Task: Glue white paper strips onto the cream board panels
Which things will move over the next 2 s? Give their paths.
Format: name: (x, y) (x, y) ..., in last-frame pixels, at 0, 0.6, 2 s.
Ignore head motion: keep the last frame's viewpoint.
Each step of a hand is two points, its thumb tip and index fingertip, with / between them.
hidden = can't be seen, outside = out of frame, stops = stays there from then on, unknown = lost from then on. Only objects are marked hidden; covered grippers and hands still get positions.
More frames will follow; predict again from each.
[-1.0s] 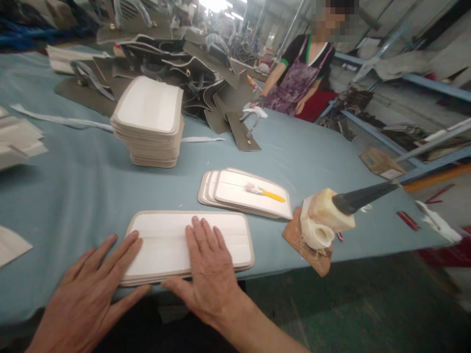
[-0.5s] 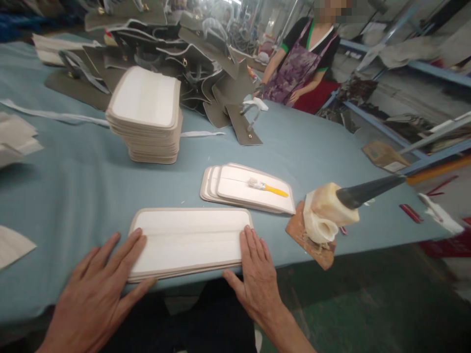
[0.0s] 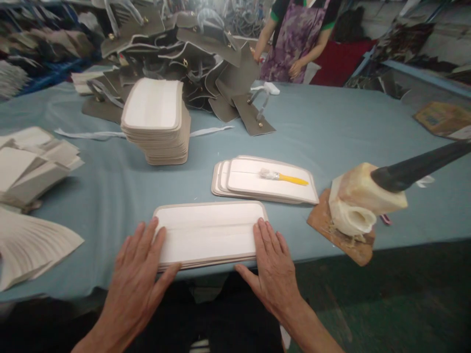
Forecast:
left hand: (172, 262)/(166, 229) (203, 274)/(186, 231) (143, 216)/(142, 202)
right hand: (236, 262)/(256, 224) (239, 260)/(255, 224) (250, 257)/(263, 227)

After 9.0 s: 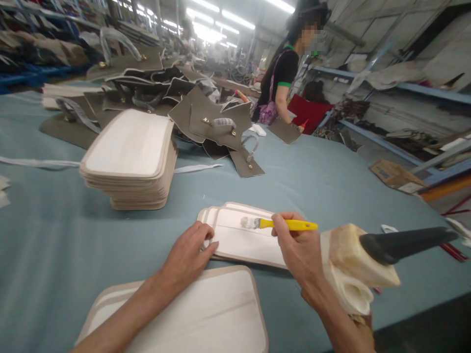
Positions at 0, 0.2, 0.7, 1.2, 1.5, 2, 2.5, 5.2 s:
yellow-handled glue brush: (280, 225) (257, 223) (266, 228) (320, 243) (324, 240) (276, 219) (276, 214) (270, 230)
left hand: (213, 242)/(211, 243) (212, 241)/(211, 244) (216, 241)/(213, 243) (219, 238)/(209, 233) (217, 238)/(207, 230) (219, 240)/(213, 235) (216, 240)/(213, 239) unknown
right hand: (270, 215)/(270, 224) (256, 213)/(256, 222) (269, 219)/(267, 228) (330, 237)/(322, 242) (334, 236)/(330, 243) (278, 214)/(277, 223) (283, 208)/(279, 215) unknown

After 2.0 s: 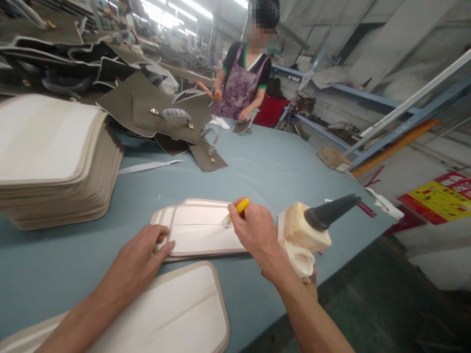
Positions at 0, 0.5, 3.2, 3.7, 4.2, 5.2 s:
yellow-handled glue brush: (237, 211) (235, 205) (232, 223) stops
cream board panel: (215, 229) (215, 229) hidden (146, 352) outside outside

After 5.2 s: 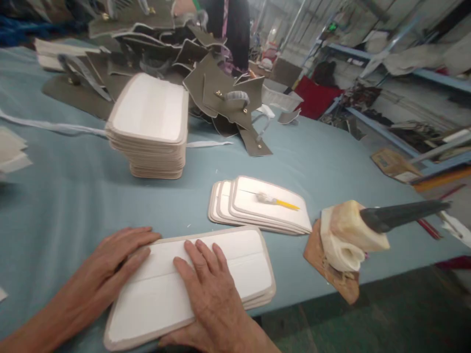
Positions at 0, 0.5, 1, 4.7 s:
cream board panel: (190, 280) (215, 275) (253, 283) hidden
right hand: (153, 345)/(176, 262) (157, 351)/(182, 284) (233, 333)/(242, 333) unknown

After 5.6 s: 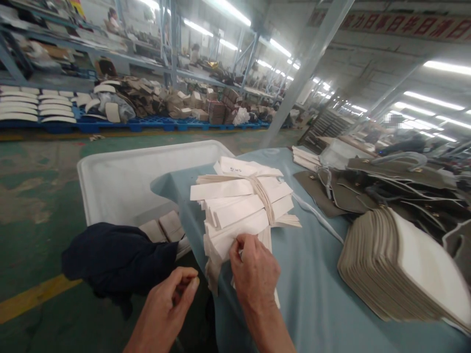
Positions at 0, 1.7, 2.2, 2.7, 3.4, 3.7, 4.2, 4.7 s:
white paper strip: hidden (288, 332) outside (302, 267) (337, 307) stops
white paper strip: hidden hidden (218, 288) (215, 300) (213, 292) (209, 292) (294, 285) (349, 324)
left hand: (200, 280)/(198, 281) (254, 269)/(246, 262) (255, 265)/(251, 251) (256, 263)/(251, 266) (251, 268)/(255, 275) (252, 270)/(255, 276) (284, 278)/(272, 246) (364, 314)/(321, 308)

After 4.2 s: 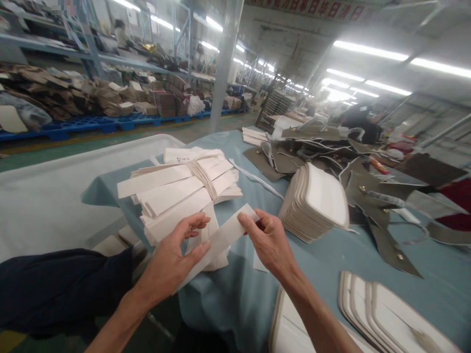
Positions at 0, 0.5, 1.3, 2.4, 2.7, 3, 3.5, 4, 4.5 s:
white paper strip: (217, 242) (256, 254) (267, 246) (373, 249) outside outside outside outside outside
left hand: (209, 241)/(205, 219) (264, 243)/(246, 252) (268, 239)/(253, 246) (282, 241)/(259, 206) outside/(394, 296) outside outside outside outside
right hand: (240, 214)/(246, 231) (307, 220)/(296, 247) (308, 222)/(298, 225) (434, 256)/(432, 270) outside outside outside outside (322, 341)/outside

